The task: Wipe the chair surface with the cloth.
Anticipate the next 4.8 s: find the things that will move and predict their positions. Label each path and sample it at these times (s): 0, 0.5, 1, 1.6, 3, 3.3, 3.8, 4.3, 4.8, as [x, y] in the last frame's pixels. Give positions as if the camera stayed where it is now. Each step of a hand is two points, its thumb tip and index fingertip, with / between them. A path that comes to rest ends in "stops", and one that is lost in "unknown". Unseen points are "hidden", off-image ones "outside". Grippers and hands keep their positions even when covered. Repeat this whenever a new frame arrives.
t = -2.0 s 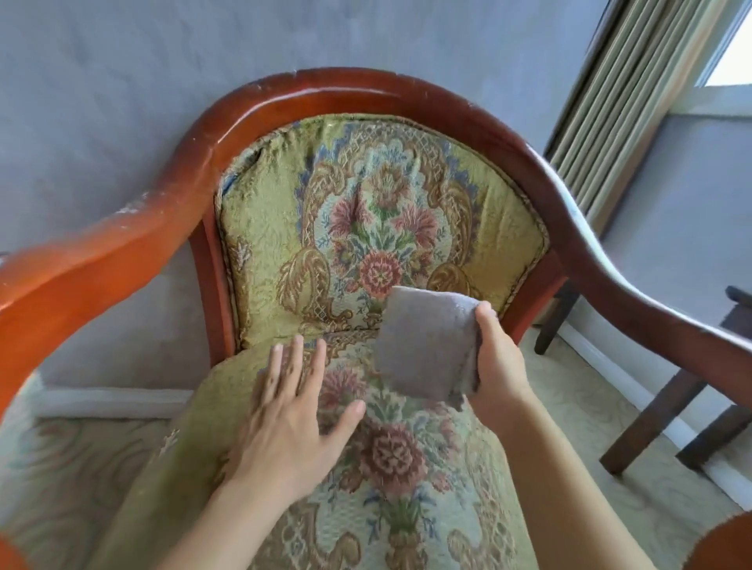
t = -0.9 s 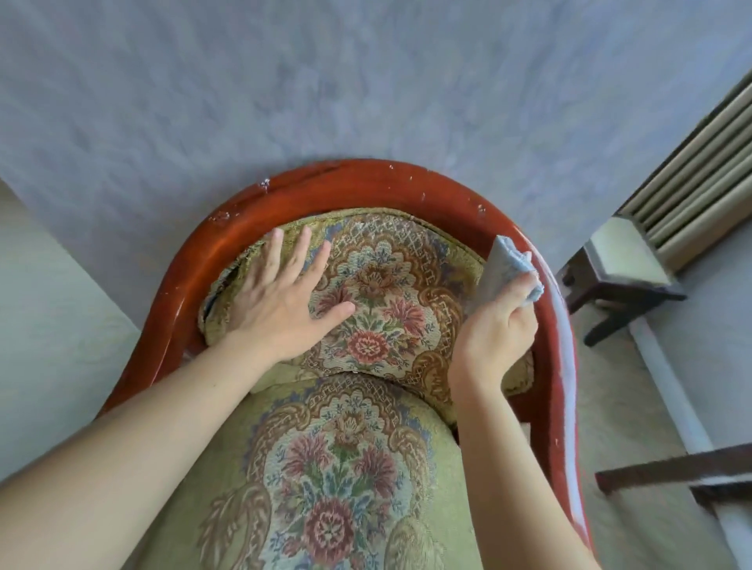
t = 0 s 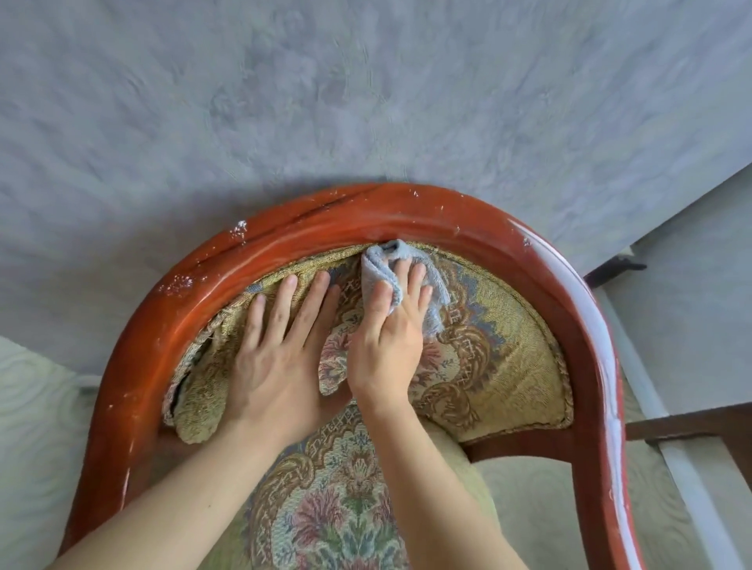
gray cleaning cloth: [402, 282] [473, 341] [477, 310] [404, 310] [375, 386] [265, 555] outside outside outside
left hand: [349, 386]/[325, 292] [359, 375]/[327, 286] [362, 384]/[328, 287] [366, 382]/[329, 288] [306, 502]/[249, 384] outside outside outside outside
right hand: [390, 285]/[404, 260] [550, 325]/[506, 331] [460, 291]/[486, 276] [433, 291]/[383, 302] [420, 347]/[377, 339] [304, 491]/[250, 496] outside outside outside

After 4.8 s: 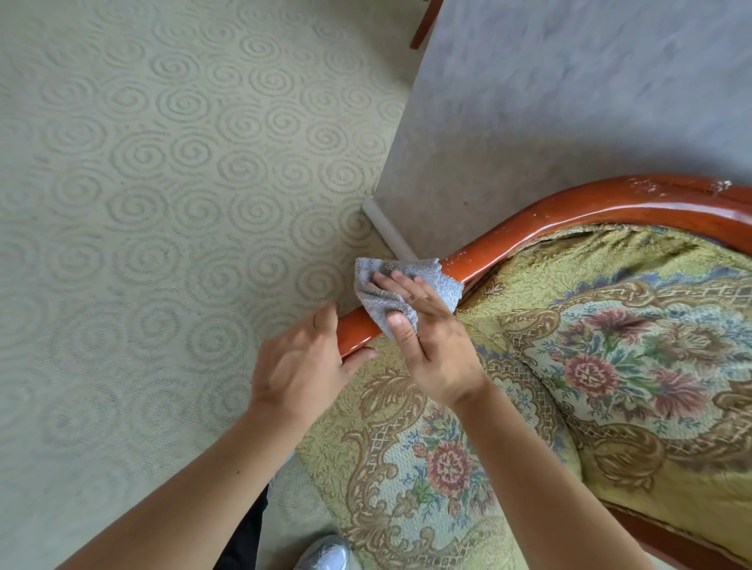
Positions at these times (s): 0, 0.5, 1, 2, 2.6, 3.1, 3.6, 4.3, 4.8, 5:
gray cleaning cloth: [405, 291] [440, 271] [391, 300] [489, 246] [525, 223] [622, 181] [584, 197] outside outside outside
left hand: [379, 352]/[328, 320] [382, 342]/[330, 333] [375, 350]/[333, 339] [434, 311]/[395, 285] [454, 304]/[412, 293] [459, 298]/[416, 289] [467, 298]/[419, 275] [676, 215]/[659, 172] [685, 212]/[651, 182] [674, 220]/[647, 183]
right hand: [394, 309]/[383, 278] [425, 285]/[413, 260] [388, 328]/[374, 298] [467, 271]/[466, 247] [485, 245]/[489, 223] [574, 193]/[592, 170] [530, 219]/[548, 191] outside [718, 207]/outside outside

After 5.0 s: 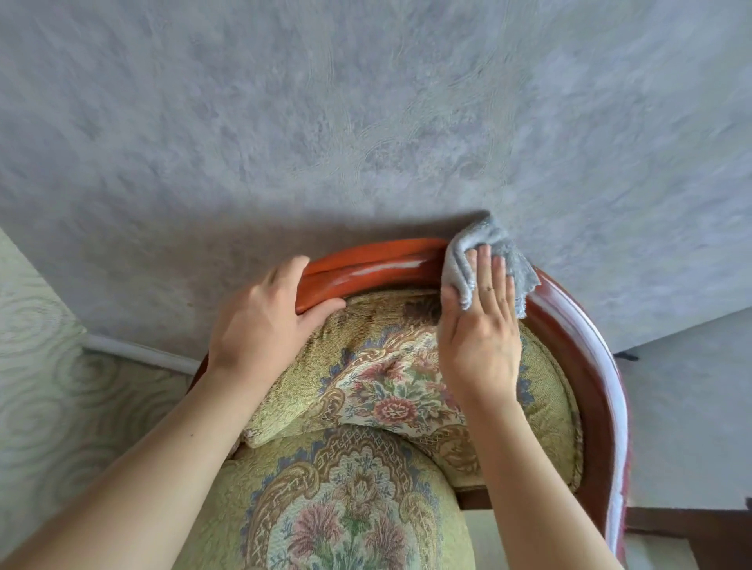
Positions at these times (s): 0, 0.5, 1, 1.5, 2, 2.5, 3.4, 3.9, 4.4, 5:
gray cleaning cloth: [488, 263] [444, 259] [562, 304] [399, 260] [533, 287] [517, 278] [635, 361] outside [645, 407] [643, 499]
left hand: [344, 303]/[304, 268] [345, 299]/[304, 262] [341, 300]/[303, 265] [343, 297]/[305, 261] [344, 299]/[306, 263] [345, 299]/[306, 260] [523, 348]/[542, 286] [610, 447]/[645, 388] [627, 391]/[595, 364] [606, 419]/[597, 363]
right hand: [454, 286]/[477, 256] [404, 277]/[430, 242] [545, 311]/[566, 289] [360, 292]/[373, 251] [497, 288]/[515, 262] [486, 297]/[500, 269] [666, 367]/[627, 393] outside [629, 392]/[631, 373] [636, 470]/[643, 464]

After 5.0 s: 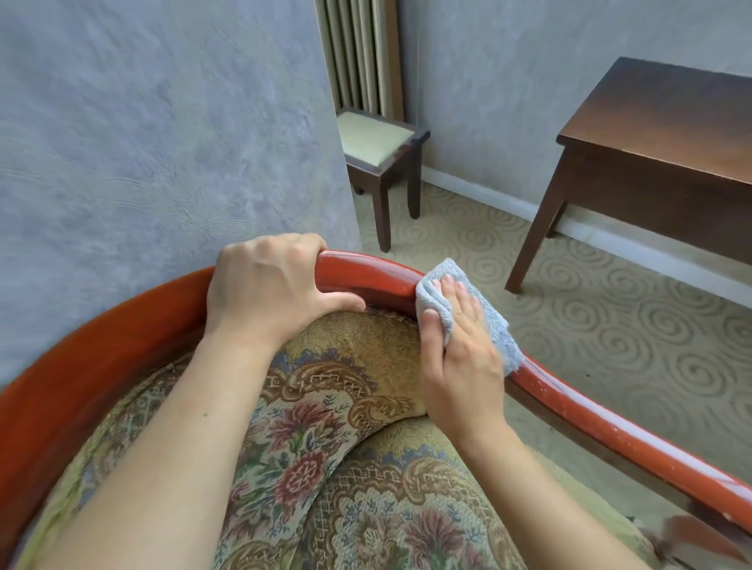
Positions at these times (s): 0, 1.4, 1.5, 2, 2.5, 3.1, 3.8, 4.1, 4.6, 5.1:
gray cleaning cloth: [466, 314] [522, 369] [548, 388] [659, 459] [637, 427] [647, 449] [638, 433] [656, 449] [714, 480] outside
left hand: [373, 300]/[320, 262] [374, 301]/[361, 238] [397, 320]/[390, 255] [541, 417]/[531, 357] [543, 405]/[528, 356] [548, 400]/[526, 350] [545, 396]/[528, 351] [540, 400]/[526, 354] [543, 406]/[527, 355] [544, 409]/[526, 356]
right hand: [431, 311]/[445, 277] [488, 373]/[503, 343] [508, 392]/[524, 361] [606, 466]/[610, 431] [586, 414]/[576, 385] [597, 447]/[596, 406] [579, 415]/[580, 381] [601, 460]/[598, 412] [644, 471]/[634, 425] [737, 520]/[709, 459]

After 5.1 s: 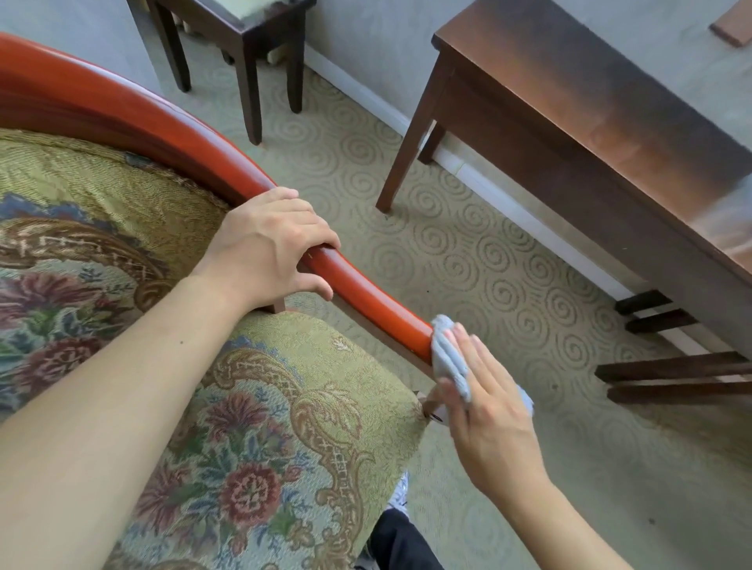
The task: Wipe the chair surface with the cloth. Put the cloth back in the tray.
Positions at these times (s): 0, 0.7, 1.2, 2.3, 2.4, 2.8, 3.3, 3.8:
gray cleaning cloth: [466, 362] [282, 206] [438, 336] hidden hidden outside outside outside
left hand: [332, 293]/[326, 243] [254, 240]/[245, 168] [304, 256]/[282, 197] unknown
right hand: [447, 375]/[445, 333] [286, 223]/[279, 180] [443, 352]/[414, 318] unknown

